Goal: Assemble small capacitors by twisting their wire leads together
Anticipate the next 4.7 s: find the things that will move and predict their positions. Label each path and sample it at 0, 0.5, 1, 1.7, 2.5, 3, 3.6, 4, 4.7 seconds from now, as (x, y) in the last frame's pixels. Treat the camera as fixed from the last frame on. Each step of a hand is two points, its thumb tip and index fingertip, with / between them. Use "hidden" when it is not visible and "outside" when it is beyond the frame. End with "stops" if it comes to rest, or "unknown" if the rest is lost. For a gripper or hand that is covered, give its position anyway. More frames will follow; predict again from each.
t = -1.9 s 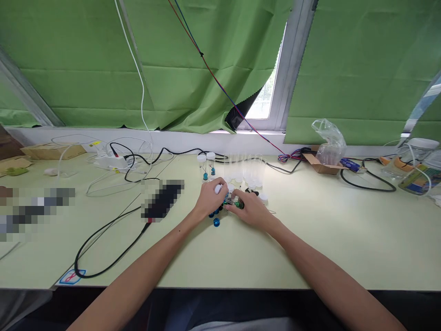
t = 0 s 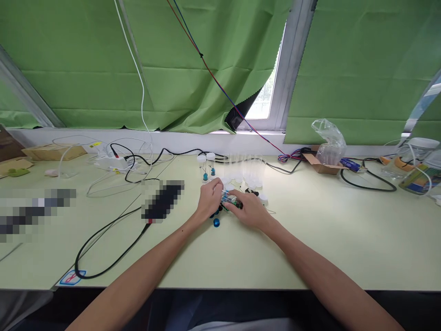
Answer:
white vial cap: hidden (221, 190) (221, 192) (221, 193) (221, 193) (223, 181) (228, 184) stops
left hand: (219, 186)/(221, 193) (221, 177)/(225, 189) (218, 180)/(222, 191) (216, 179)/(222, 192) (215, 176)/(221, 188) (219, 173)/(225, 168) (236, 188)/(237, 177) (235, 185)/(238, 180) (234, 185)/(238, 180)
right hand: (226, 203)/(227, 197) (228, 201)/(230, 195) (227, 202)/(228, 198) (226, 203)/(228, 200) (224, 202)/(226, 200) (229, 192)/(231, 195) (230, 202)/(239, 202) stops

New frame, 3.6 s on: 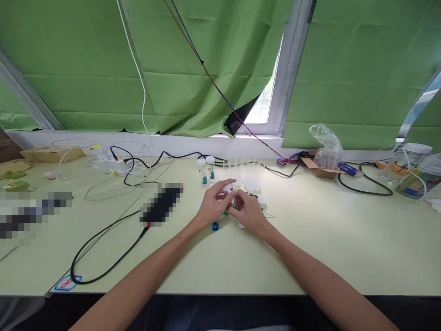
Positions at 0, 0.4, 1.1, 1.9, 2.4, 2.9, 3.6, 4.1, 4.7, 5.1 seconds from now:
clear vial with green part: (232, 198) (232, 198) (232, 198) (221, 187) (198, 177) stops
white vial cap: (227, 188) (227, 188) (228, 188) (223, 177) (197, 168) stops
left hand: (236, 192)/(237, 181) (234, 189)/(238, 184) (233, 189)/(237, 184) (235, 191)/(224, 172) (206, 177)/(198, 171) (207, 180)/(198, 173) (228, 192)/(230, 188) (235, 198)/(237, 198) (227, 189)/(228, 186) (228, 190)/(229, 187)
right hand: (229, 206)/(239, 206) (228, 206)/(239, 207) (227, 206)/(237, 207) (229, 201)/(232, 196) (236, 193)/(236, 192) (236, 195)/(235, 196) (237, 195)/(235, 197) (253, 184)/(249, 180) (247, 189)/(246, 183) (245, 190)/(245, 185)

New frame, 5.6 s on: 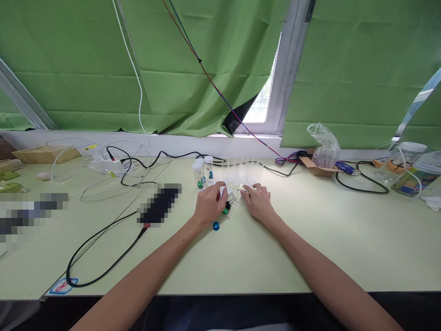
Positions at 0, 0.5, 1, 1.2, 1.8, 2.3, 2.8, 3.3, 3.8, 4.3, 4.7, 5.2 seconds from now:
round blue metallic part: (216, 226) (216, 226) (216, 226) (216, 226) (216, 226) (215, 227) (218, 224) (218, 224) (218, 224) (218, 224) (219, 223) (233, 197)
left hand: (226, 189)/(227, 187) (226, 190)/(226, 187) (226, 187)/(225, 184) (224, 185)/(220, 176) (226, 184)/(219, 179) (219, 181)/(212, 179) (211, 177)/(205, 179) (210, 185)/(207, 184) (210, 186)/(207, 185) (212, 185)/(207, 184) (208, 179)/(197, 171) (225, 189)/(227, 191)
right hand: (243, 191)/(242, 188) (239, 194)/(240, 187) (237, 193)/(234, 185) (231, 200)/(225, 190) (231, 209)/(222, 209) (217, 225)/(214, 220) (219, 229)/(216, 227) (219, 229)/(217, 227) (219, 229)/(217, 227) (219, 228)/(217, 227) (220, 228)/(217, 226) (234, 198)/(234, 198)

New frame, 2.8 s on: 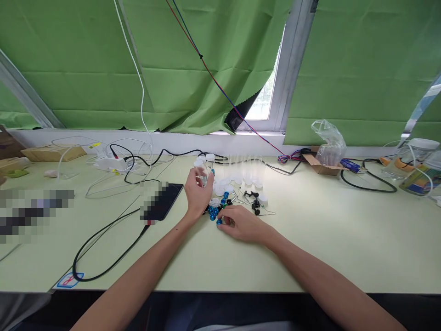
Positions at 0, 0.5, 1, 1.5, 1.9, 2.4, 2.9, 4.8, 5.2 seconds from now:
round blue metallic part: (219, 222) (220, 221) (220, 221) (220, 221) (220, 220) (234, 194) (236, 192) (228, 184) (228, 183)
left hand: (212, 174)/(206, 176) (212, 182)/(209, 181) (212, 184)/(209, 182) (214, 183)/(209, 182) (209, 176)/(199, 168) (227, 186)/(228, 188) (237, 198)/(238, 187) (230, 187)/(230, 181) (230, 188)/(230, 181)
right hand: (220, 227)/(217, 224) (221, 226)/(218, 225) (221, 226)/(219, 225) (221, 226)/(219, 224) (222, 225)/(219, 224) (236, 195)/(236, 195) (238, 189)/(237, 194) (241, 205)/(234, 204) (240, 204)/(237, 205)

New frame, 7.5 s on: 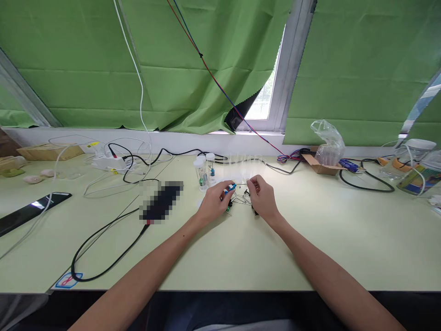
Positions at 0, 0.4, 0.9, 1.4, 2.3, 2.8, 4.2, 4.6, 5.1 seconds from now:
round blue metallic part: (232, 187) (233, 187) (234, 186) (236, 188) (239, 191) (238, 189) (236, 190) (239, 195) (230, 185)
thin metal pin: (242, 185) (242, 185) (243, 183) (249, 183) (251, 182) (250, 181) (241, 179) (239, 180) (229, 174)
left hand: (234, 191)/(235, 185) (234, 192)/(236, 185) (233, 190)/(234, 185) (235, 192)/(236, 189) (237, 195)/(238, 191) (236, 194)/(237, 190) (240, 194)/(237, 189) (244, 200)/(244, 195) (237, 190)/(234, 186)
right hand: (249, 181)/(248, 187) (248, 181)/(249, 187) (249, 180)/(249, 184) (256, 177)/(255, 177) (261, 174)/(261, 174) (259, 174)/(260, 175) (246, 183)/(245, 168) (244, 186)/(238, 170) (246, 183)/(247, 165)

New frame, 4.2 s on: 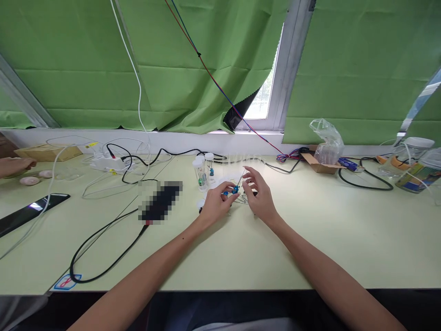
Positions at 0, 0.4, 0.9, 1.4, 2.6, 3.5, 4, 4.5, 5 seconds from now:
round blue metallic part: (235, 189) (238, 195) (230, 185) (226, 184) (229, 187) (232, 187) stops
thin metal pin: (240, 178) (238, 180) (228, 174) (224, 173) (228, 175) (230, 175) stops
left hand: (239, 193)/(236, 189) (244, 200)/(243, 194) (237, 189)/(233, 185) (234, 187)/(228, 184) (235, 191)/(232, 186) (238, 191)/(237, 188) (238, 190)/(237, 183) (238, 189)/(241, 184) (238, 189)/(241, 187)
right hand: (245, 183)/(244, 168) (244, 185)/(237, 170) (245, 183)/(246, 165) (235, 207)/(229, 209) (232, 209)/(228, 211) (233, 208)/(230, 212) (234, 206)/(230, 209) (234, 203)/(230, 206) (236, 201)/(232, 204)

